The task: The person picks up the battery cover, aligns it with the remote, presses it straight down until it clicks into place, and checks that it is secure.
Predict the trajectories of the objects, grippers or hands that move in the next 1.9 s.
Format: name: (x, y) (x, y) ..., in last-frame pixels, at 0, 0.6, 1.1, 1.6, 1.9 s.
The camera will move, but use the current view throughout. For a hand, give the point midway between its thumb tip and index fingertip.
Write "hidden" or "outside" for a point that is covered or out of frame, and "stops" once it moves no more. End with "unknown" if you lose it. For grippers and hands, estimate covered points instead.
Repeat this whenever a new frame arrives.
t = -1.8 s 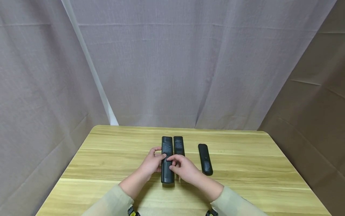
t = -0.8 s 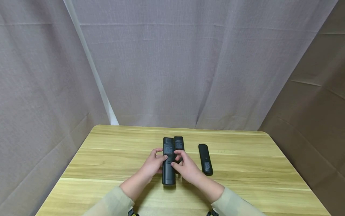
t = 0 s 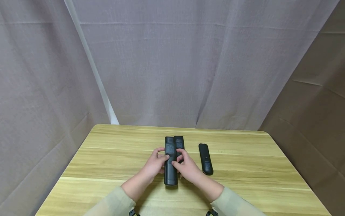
long black remote control: (171, 161) (171, 161) (169, 160) (163, 156) (159, 154)
small black battery cover: (171, 170) (171, 171) (170, 170) (163, 165) (158, 163)
left hand: (173, 151) (173, 151) (172, 150) (166, 148) (163, 147)
right hand: (180, 154) (180, 155) (180, 155) (187, 158) (195, 161)

